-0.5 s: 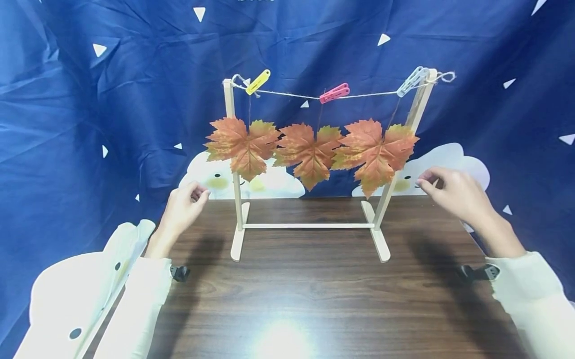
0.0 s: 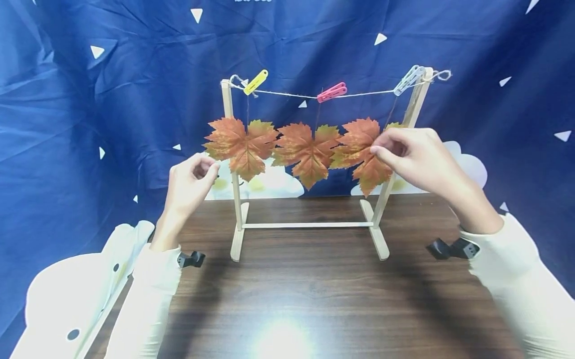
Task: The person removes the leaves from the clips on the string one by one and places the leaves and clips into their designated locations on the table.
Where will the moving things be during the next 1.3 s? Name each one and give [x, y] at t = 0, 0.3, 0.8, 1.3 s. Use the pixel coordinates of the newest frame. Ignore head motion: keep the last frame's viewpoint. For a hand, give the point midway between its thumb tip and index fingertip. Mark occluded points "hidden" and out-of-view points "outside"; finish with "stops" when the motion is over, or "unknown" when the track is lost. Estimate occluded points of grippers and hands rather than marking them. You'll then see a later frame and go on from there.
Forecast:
left hand: [224, 165] [235, 149] [248, 122] [249, 99]
right hand: [379, 152] [348, 133] [313, 103] [287, 75]

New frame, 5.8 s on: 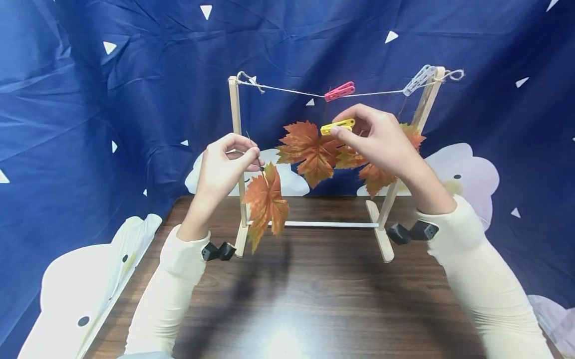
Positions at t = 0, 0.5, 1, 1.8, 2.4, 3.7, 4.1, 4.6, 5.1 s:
orange maple leaf: [267, 202] [280, 210] [293, 212] [314, 223] [320, 234] [318, 259] stops
yellow clip: [338, 127] [360, 156] [372, 171] [400, 186] [412, 198] [404, 218] stops
left hand: [264, 150] [269, 165] [276, 178] [284, 197] [284, 215] [283, 250] [286, 258] stops
right hand: [339, 127] [363, 156] [375, 172] [401, 189] [415, 199] [410, 218] stops

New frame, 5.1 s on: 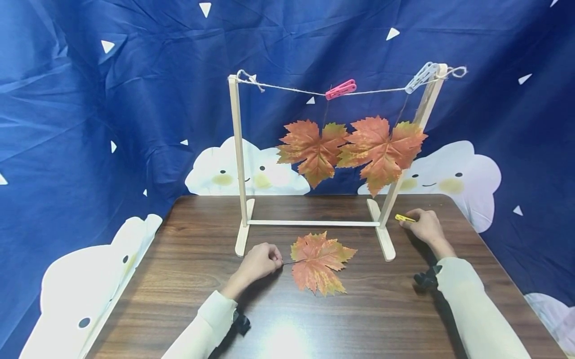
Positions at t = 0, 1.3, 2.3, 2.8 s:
left hand: [286, 262] [286, 200] [319, 130] [328, 111]
right hand: [411, 218] [419, 161] [369, 98] [358, 72]

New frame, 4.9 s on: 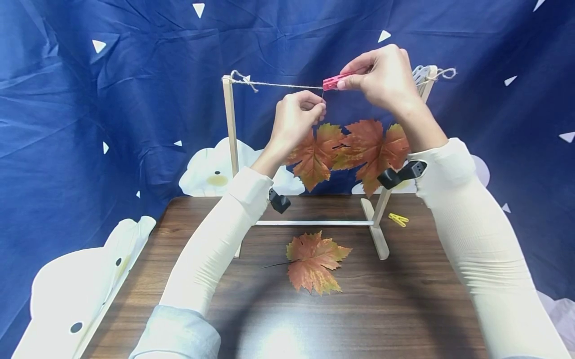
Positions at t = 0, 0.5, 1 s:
pink clip: [336, 82] [340, 78] [351, 73]
left hand: [331, 105] [327, 106] [318, 108]

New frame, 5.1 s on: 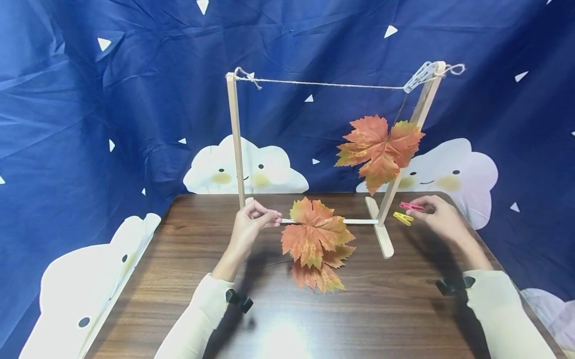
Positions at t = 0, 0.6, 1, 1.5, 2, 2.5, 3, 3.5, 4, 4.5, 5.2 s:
orange maple leaf: [314, 231] [311, 239] [310, 248] [312, 251] stops
pink clip: [412, 206] [407, 219] [403, 223] [400, 226] stops
left hand: [279, 214] [275, 227] [273, 236] [274, 247] [279, 253] [281, 255] [284, 258] [282, 262] [278, 253] [282, 217] [320, 160]
right hand: [416, 209] [409, 221] [405, 224] [404, 227] [403, 228] [402, 228] [402, 228] [403, 228] [410, 217] [428, 177] [436, 118]

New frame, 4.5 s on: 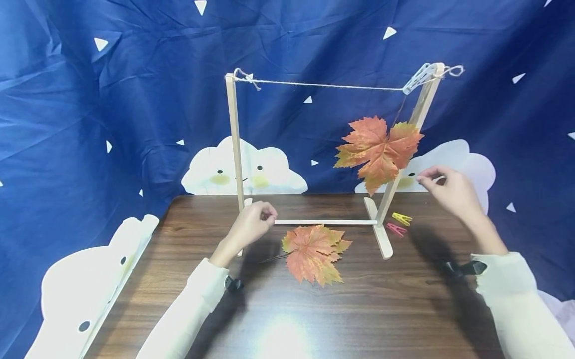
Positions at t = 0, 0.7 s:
left hand: [281, 218] [319, 161]
right hand: [426, 178] [435, 119]

